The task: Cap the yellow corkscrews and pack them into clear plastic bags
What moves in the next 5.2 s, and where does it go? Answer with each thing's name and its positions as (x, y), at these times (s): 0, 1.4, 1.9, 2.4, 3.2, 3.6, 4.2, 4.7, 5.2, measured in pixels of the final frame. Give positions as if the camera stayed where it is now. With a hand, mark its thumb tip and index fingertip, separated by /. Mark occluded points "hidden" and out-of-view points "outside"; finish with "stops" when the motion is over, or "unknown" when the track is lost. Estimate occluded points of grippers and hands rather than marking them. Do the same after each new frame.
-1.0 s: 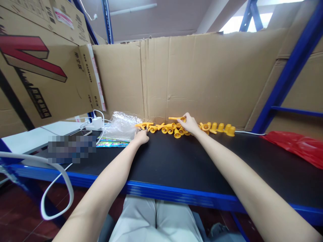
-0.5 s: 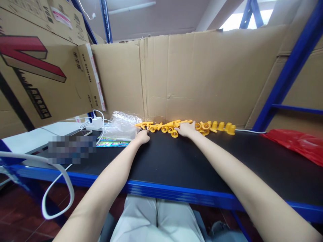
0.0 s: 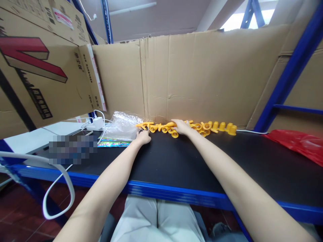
yellow corkscrew: hidden hidden (147, 125) (149, 113) (160, 137) (161, 136) (161, 135) stops
yellow corkscrew cap: (233, 130) (233, 130) (233, 130) (232, 130) (230, 128) (184, 129) (180, 132) (177, 131) (177, 132)
left hand: (148, 138)/(151, 134) (148, 129)/(151, 126) (148, 127)/(150, 127) (152, 113)/(152, 114) (158, 141)/(157, 141) (158, 138)/(158, 137) (158, 138)/(157, 137) (161, 135)/(160, 133) (163, 136)/(160, 133)
right hand: (174, 128)/(172, 121) (173, 120)/(175, 117) (231, 115)/(230, 113) (226, 132)/(230, 127) (222, 132)/(226, 129) (187, 131)/(184, 126) (182, 136)/(178, 131) (178, 135)/(174, 130) (179, 134)/(174, 130)

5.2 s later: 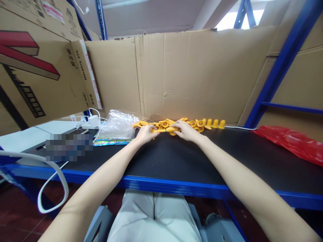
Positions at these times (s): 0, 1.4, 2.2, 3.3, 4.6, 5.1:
right hand: (174, 132)/(169, 128) (171, 129)/(172, 133) (171, 130)/(170, 124) (171, 123)/(171, 130) (166, 133)/(169, 132) (166, 131)/(171, 137)

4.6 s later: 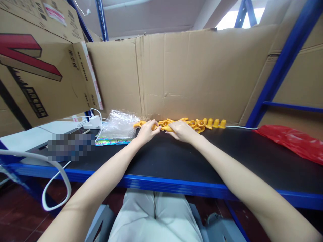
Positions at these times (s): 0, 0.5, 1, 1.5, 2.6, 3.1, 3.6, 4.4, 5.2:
yellow corkscrew: (161, 128) (163, 128) (164, 124) (168, 113) hidden hidden hidden hidden hidden
yellow corkscrew cap: (169, 128) (171, 128) (174, 127) (174, 117) hidden hidden hidden hidden hidden
yellow corkscrew: hidden hidden hidden hidden (144, 124) (144, 112) (149, 117) (156, 131) (160, 131)
yellow corkscrew cap: (205, 122) (205, 122) (205, 122) (205, 122) (205, 122) (205, 122) (209, 113) (181, 127) (173, 129)
left hand: (160, 127)/(158, 127) (161, 127)/(159, 126) (161, 125)/(161, 118) (143, 130)/(145, 125) (139, 127)/(141, 125) (146, 115)/(146, 116) (150, 123)/(150, 124) (155, 133)/(154, 131) (159, 133)/(159, 132)
right hand: (166, 133)/(169, 131) (167, 131)/(172, 136) (171, 123)/(172, 126) (175, 119)/(174, 117) (217, 119)/(216, 113) unknown

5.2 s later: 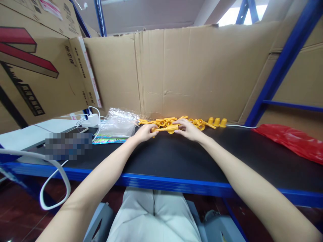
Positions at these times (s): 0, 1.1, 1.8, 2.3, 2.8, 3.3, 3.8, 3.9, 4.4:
right hand: (175, 131)/(172, 125) (173, 129)/(173, 125) (172, 129)/(172, 126) (175, 127)/(177, 129) (174, 130)/(174, 127) (174, 125)/(176, 130) (174, 126)/(176, 131) (175, 124)/(177, 133) (174, 129)/(175, 130)

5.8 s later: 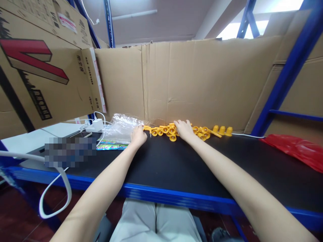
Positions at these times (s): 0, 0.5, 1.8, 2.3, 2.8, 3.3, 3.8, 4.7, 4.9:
yellow corkscrew: hidden (147, 130) (150, 120) (154, 117) (161, 118) (161, 134) (162, 137) stops
yellow corkscrew cap: (216, 129) (216, 129) (216, 129) (209, 130) (200, 130) (185, 132) (185, 136) stops
left hand: (144, 132)/(145, 127) (147, 134)/(150, 132) (148, 125)/(150, 122) (153, 121)/(154, 119) (161, 122)/(159, 123) (160, 136)/(159, 135) (159, 139)/(158, 138) stops
right hand: (177, 128)/(174, 124) (198, 103)/(196, 101) (211, 128)/(214, 128) unknown

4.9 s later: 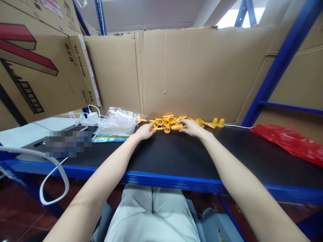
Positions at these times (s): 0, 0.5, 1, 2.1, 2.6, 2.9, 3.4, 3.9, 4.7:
yellow corkscrew cap: (177, 127) (174, 127) (171, 128) (170, 126) stops
right hand: (180, 130)/(178, 125) (177, 131)/(174, 125) (173, 132)/(171, 125) (173, 121)/(173, 131) (172, 129)/(171, 123) (172, 129)/(171, 124) (172, 125)/(171, 130) (172, 124)/(171, 127) (172, 127)/(171, 126)

